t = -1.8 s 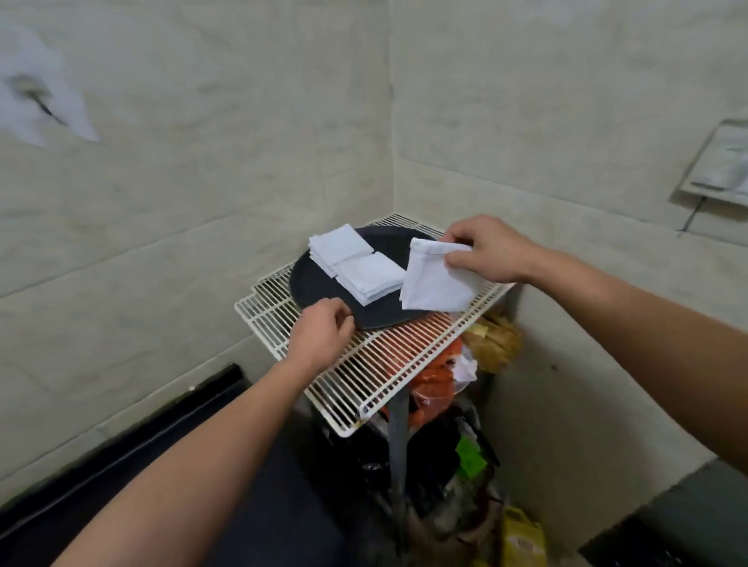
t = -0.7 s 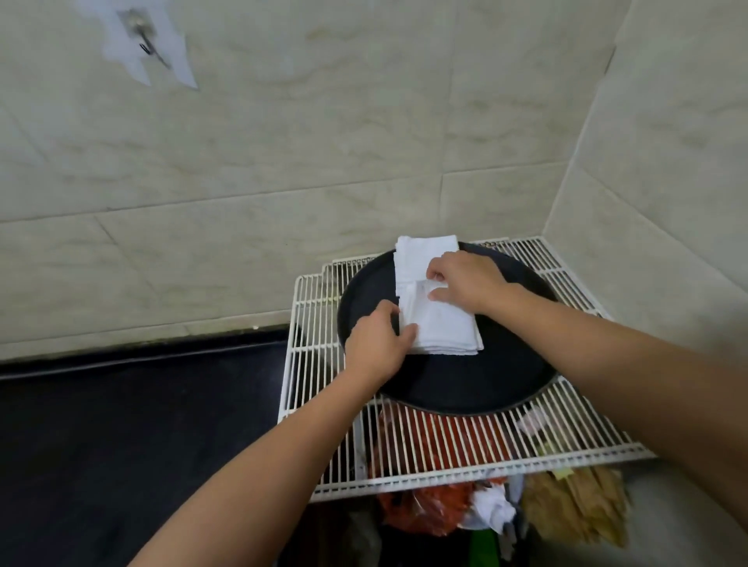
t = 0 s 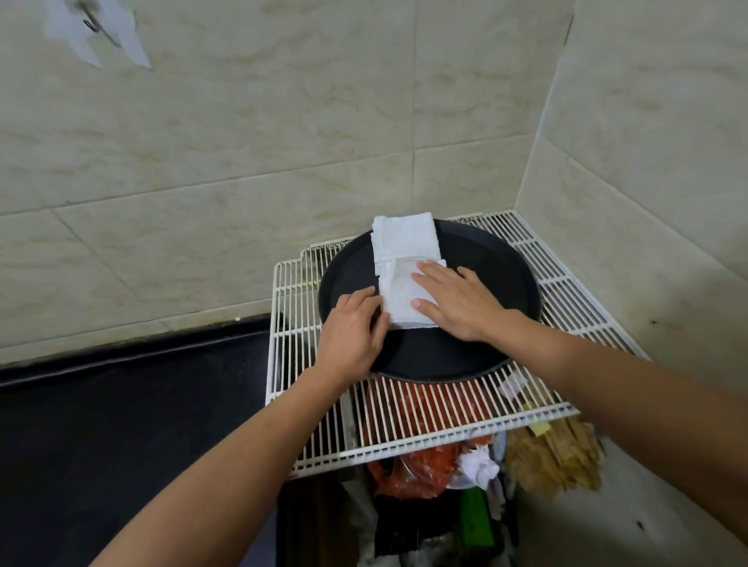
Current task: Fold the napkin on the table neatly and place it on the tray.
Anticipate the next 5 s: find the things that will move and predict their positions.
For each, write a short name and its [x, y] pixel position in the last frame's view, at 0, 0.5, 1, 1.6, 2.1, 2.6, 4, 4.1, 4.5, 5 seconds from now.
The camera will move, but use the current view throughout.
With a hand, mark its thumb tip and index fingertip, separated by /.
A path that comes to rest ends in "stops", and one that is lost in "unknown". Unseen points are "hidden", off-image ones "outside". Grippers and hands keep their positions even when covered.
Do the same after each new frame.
white cloth napkin: [410, 292] [365, 342] hidden hidden hidden hidden hidden hidden hidden hidden
left hand: [386, 312]/[382, 296] [65, 501]/[72, 492] outside outside outside outside outside outside outside outside
right hand: [415, 299]/[415, 270] [109, 429]/[129, 407] outside outside outside outside outside outside outside outside

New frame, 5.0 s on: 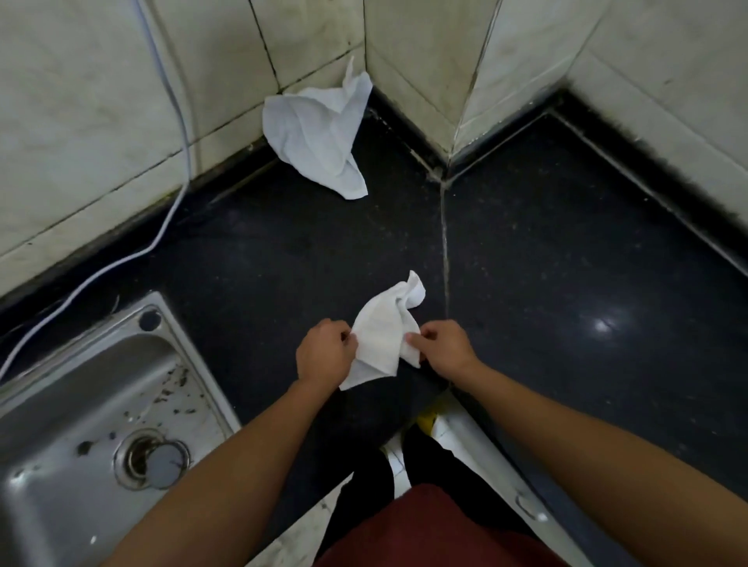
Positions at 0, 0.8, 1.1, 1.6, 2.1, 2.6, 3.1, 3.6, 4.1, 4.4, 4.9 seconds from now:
white cloth napkin: [385, 331] [377, 318] [376, 318] [386, 342] [385, 334] [384, 323] [385, 325] [382, 314] stops
left hand: [349, 334]/[346, 347] [353, 334]/[333, 363] [361, 342]/[355, 357] [333, 371]/[323, 371] [335, 349]/[328, 316] [358, 363]/[359, 356] [359, 400]/[368, 385] [318, 328]/[322, 323] [318, 299]/[319, 298] [319, 296]/[307, 289] [328, 347]/[320, 339]
right hand: [409, 335]/[422, 355] [424, 321]/[448, 302] [423, 330]/[438, 336] [435, 331]/[446, 323] [413, 268]/[417, 268] [430, 335]/[429, 330] [462, 390]/[458, 374] [432, 298]/[436, 299] [419, 280]/[432, 277] [424, 273]/[441, 266] [442, 309]/[448, 300]

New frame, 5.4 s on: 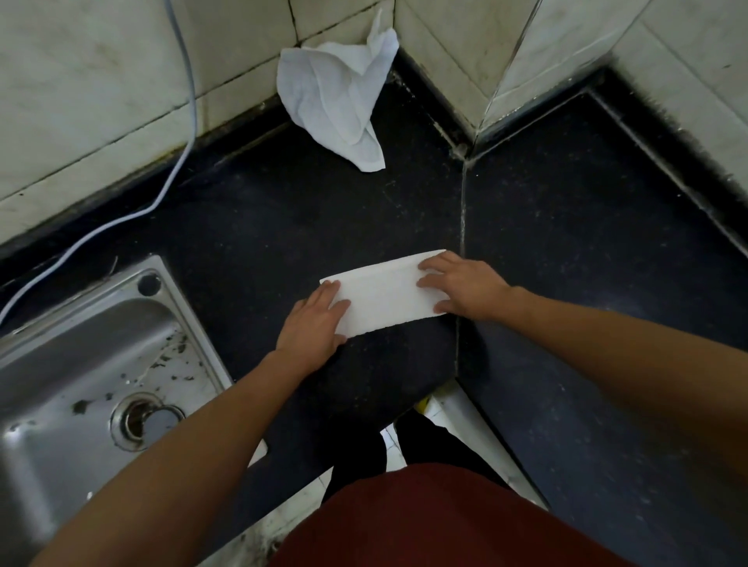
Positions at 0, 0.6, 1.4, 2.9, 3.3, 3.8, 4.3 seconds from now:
white cloth napkin: [388, 293] [390, 296] [360, 304] [361, 302] [362, 313] [435, 315] outside
left hand: [342, 334]/[346, 295] [342, 336]/[346, 294] [299, 338]/[294, 312] [340, 327]/[338, 286] [283, 339]/[281, 312] [339, 313]/[346, 296] [664, 529]/[666, 505]
right hand: [434, 304]/[418, 278] [431, 277]/[433, 259] [359, 284]/[367, 276] [374, 263]/[373, 258] [356, 299]/[356, 284] [437, 302]/[447, 290] outside

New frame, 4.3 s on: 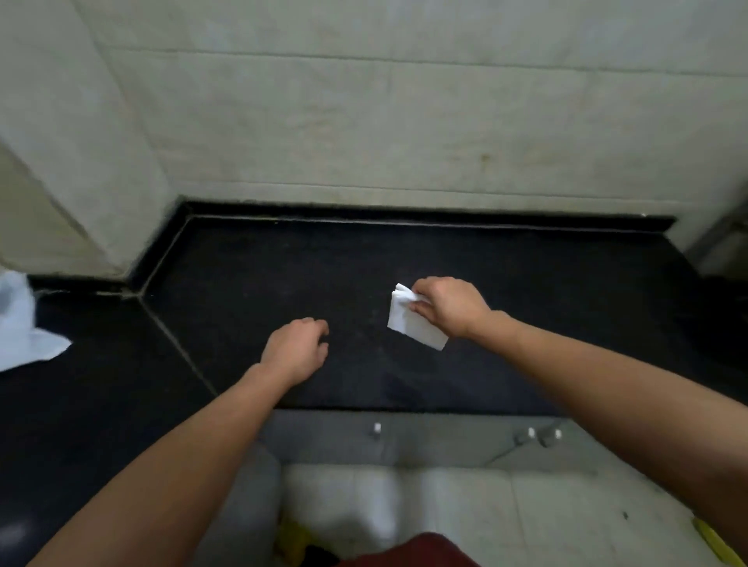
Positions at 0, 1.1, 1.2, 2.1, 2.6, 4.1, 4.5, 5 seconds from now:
white cloth napkin: [415, 319] outside outside outside outside outside outside hidden
left hand: [326, 340]/[325, 331] outside outside outside outside outside outside [664, 477]/[632, 465]
right hand: [411, 300]/[417, 298] outside outside outside outside outside outside [698, 363]/[663, 349]

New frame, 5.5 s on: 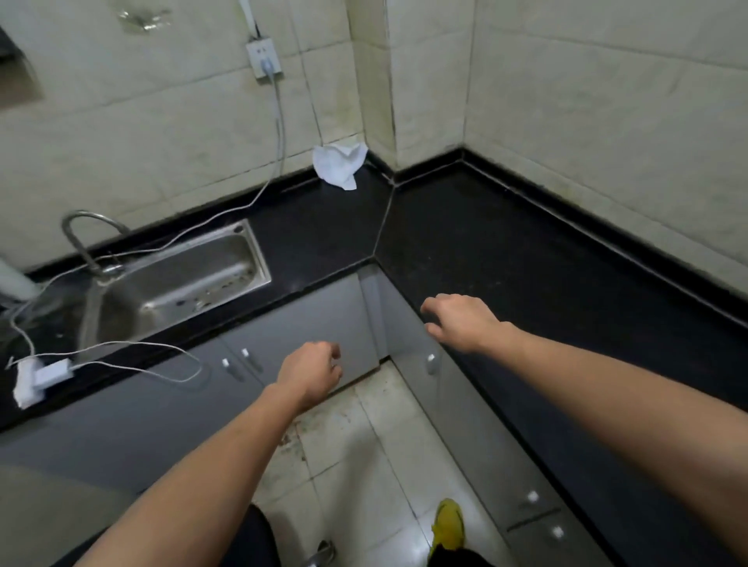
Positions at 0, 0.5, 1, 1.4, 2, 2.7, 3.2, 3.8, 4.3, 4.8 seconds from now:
white cloth napkin: [339, 165] [339, 165] [339, 165] [339, 165] [338, 169] [327, 174] [352, 227] [353, 228] [347, 228] [356, 234]
left hand: [337, 362]/[338, 352] [293, 279]/[294, 276] [275, 211]/[276, 213] [291, 195]/[291, 197] [290, 199]/[290, 202] [281, 203]/[282, 205] [306, 233]/[306, 235] [325, 241]/[322, 243] [322, 249]/[318, 248] [313, 253]/[310, 252]
right hand: [427, 322]/[423, 308] [356, 247]/[354, 238] [327, 205]/[331, 200] [339, 181]/[342, 179] [341, 179]/[346, 181] [338, 178]/[337, 176] [377, 236]/[383, 234] [361, 221]/[365, 225] [354, 227]/[361, 228] [396, 216]/[401, 217]

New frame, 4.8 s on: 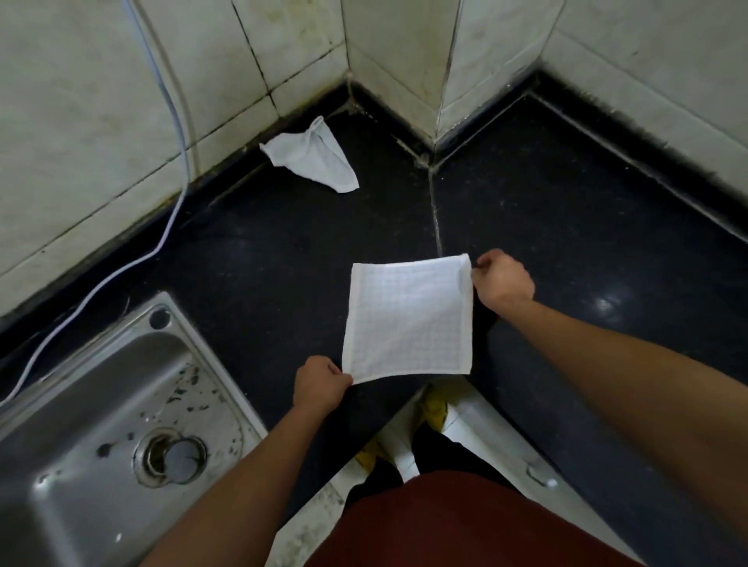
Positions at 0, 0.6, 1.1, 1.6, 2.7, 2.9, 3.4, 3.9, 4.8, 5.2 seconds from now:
white cloth napkin: [410, 318] [409, 332] [412, 313] [409, 304] [408, 306] [406, 305] [372, 310] [364, 309] [377, 308] [377, 307]
left hand: [347, 380]/[341, 383] [358, 398]/[359, 393] [347, 315]/[346, 318] [347, 286]/[346, 288] [354, 327]/[357, 301] [350, 321]/[350, 297] [289, 354]/[288, 336] [318, 337]/[319, 321] [352, 328]/[350, 291] [354, 329]/[351, 292]
right hand: [476, 270]/[480, 265] [467, 395]/[466, 387] [470, 295]/[470, 293] [459, 271]/[464, 270] [460, 298]/[472, 289] [453, 293]/[459, 290] [345, 304]/[355, 300] [366, 286]/[368, 287] [413, 342]/[416, 344] [403, 320]/[406, 317]

